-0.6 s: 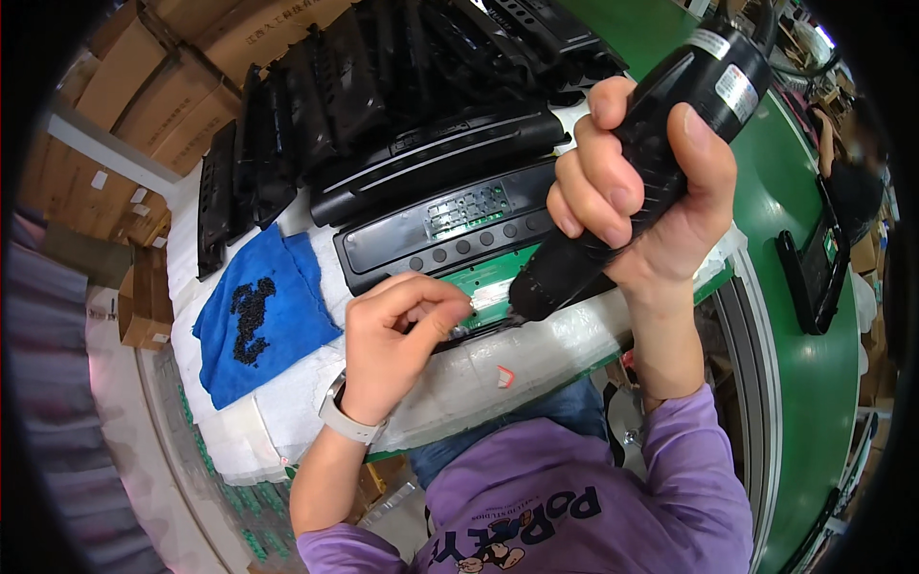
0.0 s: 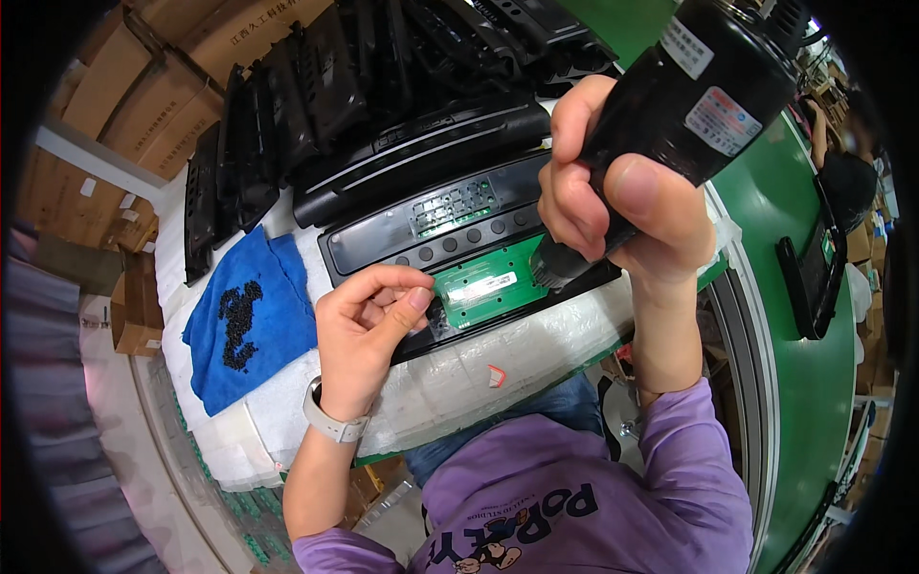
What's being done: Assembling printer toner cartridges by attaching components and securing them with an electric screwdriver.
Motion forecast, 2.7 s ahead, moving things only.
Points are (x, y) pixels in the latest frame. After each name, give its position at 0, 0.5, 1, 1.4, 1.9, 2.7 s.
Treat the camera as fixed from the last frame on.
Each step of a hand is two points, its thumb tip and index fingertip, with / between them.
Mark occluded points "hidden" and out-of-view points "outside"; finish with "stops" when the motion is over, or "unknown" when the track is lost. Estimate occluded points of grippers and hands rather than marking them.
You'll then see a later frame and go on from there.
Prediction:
black electric screwdriver: (663, 136) (649, 153) (669, 181) (646, 193) (592, 166) (388, 139)
right hand: (613, 164)/(555, 131) (558, 235)/(551, 195) (778, 169)/(669, 102) (762, 162)/(660, 104) (674, 62)/(584, 53) (310, 211)/(330, 190)

